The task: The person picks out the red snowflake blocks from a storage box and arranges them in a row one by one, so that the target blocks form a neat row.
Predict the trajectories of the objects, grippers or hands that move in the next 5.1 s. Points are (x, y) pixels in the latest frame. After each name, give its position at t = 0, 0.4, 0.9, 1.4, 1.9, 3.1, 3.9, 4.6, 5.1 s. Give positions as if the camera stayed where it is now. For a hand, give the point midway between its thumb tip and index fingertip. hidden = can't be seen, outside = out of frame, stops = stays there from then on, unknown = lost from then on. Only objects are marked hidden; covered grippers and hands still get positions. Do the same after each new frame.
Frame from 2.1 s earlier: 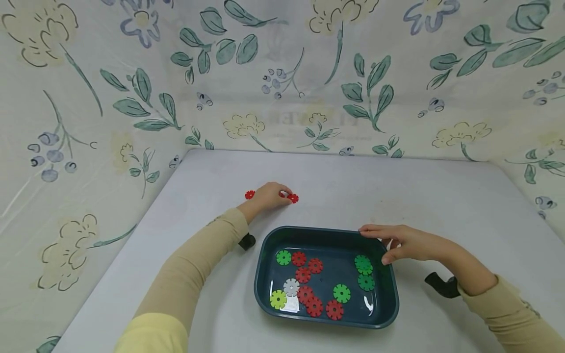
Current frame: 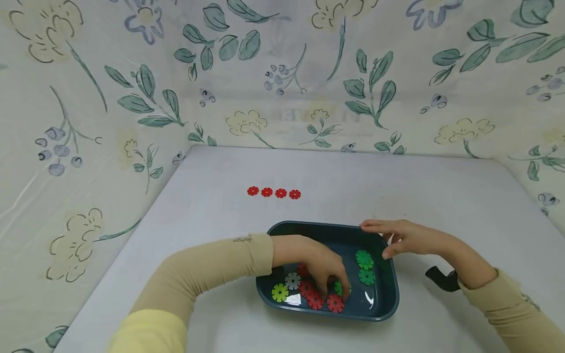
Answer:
red snowflake block: (335, 304) (333, 303) (330, 295) (336, 289) (336, 266) (309, 201) (309, 196) stops
left hand: (330, 302) (330, 304) (324, 295) (328, 292) (336, 269) (305, 202) (304, 197) (306, 195) (304, 182)

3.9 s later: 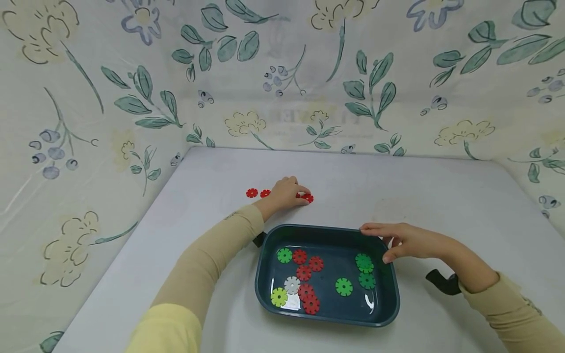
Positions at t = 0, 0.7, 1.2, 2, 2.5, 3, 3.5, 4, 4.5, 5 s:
red snowflake block: (316, 264) (316, 264) (316, 264) (316, 264) (316, 264) (318, 265) (319, 262) (325, 264) (333, 266) (337, 235)
left hand: (303, 199) (305, 197) (304, 184) (333, 254) (314, 262) (313, 271) (318, 264) (321, 268) (332, 270) (335, 238)

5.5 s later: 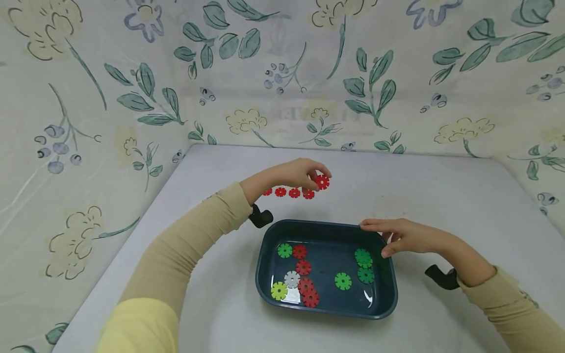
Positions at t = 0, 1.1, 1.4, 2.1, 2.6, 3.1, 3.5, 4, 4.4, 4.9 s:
red snowflake block: (322, 181) (317, 203) (320, 202) (323, 196) stops
left hand: (319, 185) (313, 204) (315, 203) (319, 197) (319, 197) (313, 177) (281, 220) (267, 249) stops
right hand: (364, 240) (365, 240) (365, 240) (365, 240) (365, 240) (364, 240) (364, 241) (364, 241) (357, 233) (304, 264)

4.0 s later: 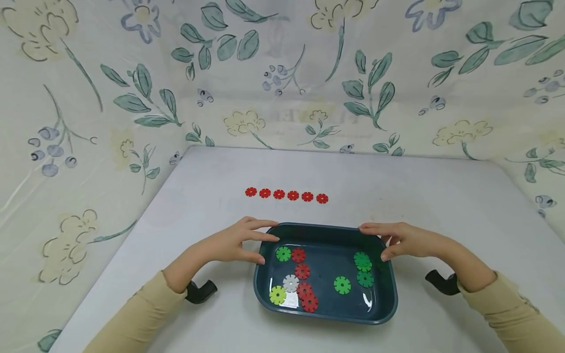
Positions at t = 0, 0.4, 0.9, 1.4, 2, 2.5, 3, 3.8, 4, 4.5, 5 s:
red snowflake block: (310, 303) (310, 303) (310, 303) (310, 303) (310, 298) (305, 285) (298, 262) (339, 179) (343, 184) (340, 198) (338, 200)
right hand: (364, 244) (357, 236) (303, 268) (302, 301) (304, 302) (298, 290) (288, 265) (331, 183) (335, 184) (331, 198) (331, 200)

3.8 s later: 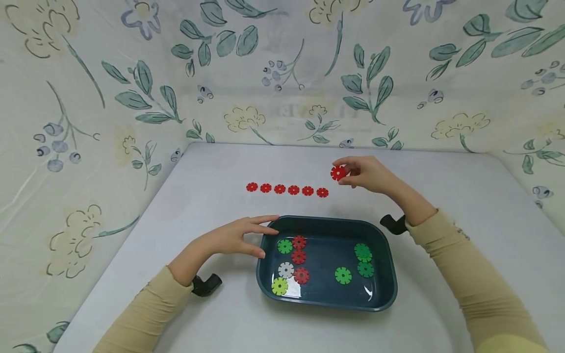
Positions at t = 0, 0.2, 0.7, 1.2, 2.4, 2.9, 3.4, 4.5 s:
red snowflake block: (338, 173) (342, 177) (339, 192) stops
right hand: (331, 177) (334, 178) (331, 192) (331, 195) (333, 184) (316, 195) (291, 262) (293, 280)

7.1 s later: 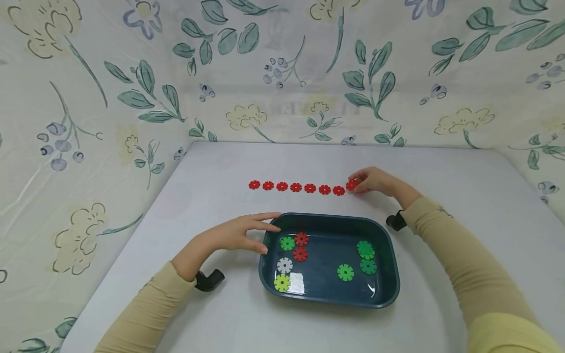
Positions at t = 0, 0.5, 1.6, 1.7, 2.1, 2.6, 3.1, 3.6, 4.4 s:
red snowflake block: (300, 254) (300, 254) (300, 254) (300, 254) (300, 254) (301, 255) (303, 262) (304, 263) (312, 223)
right hand: (345, 185) (347, 192) (325, 184) (317, 197) (296, 245) (292, 260) (297, 265) (294, 268) (306, 225)

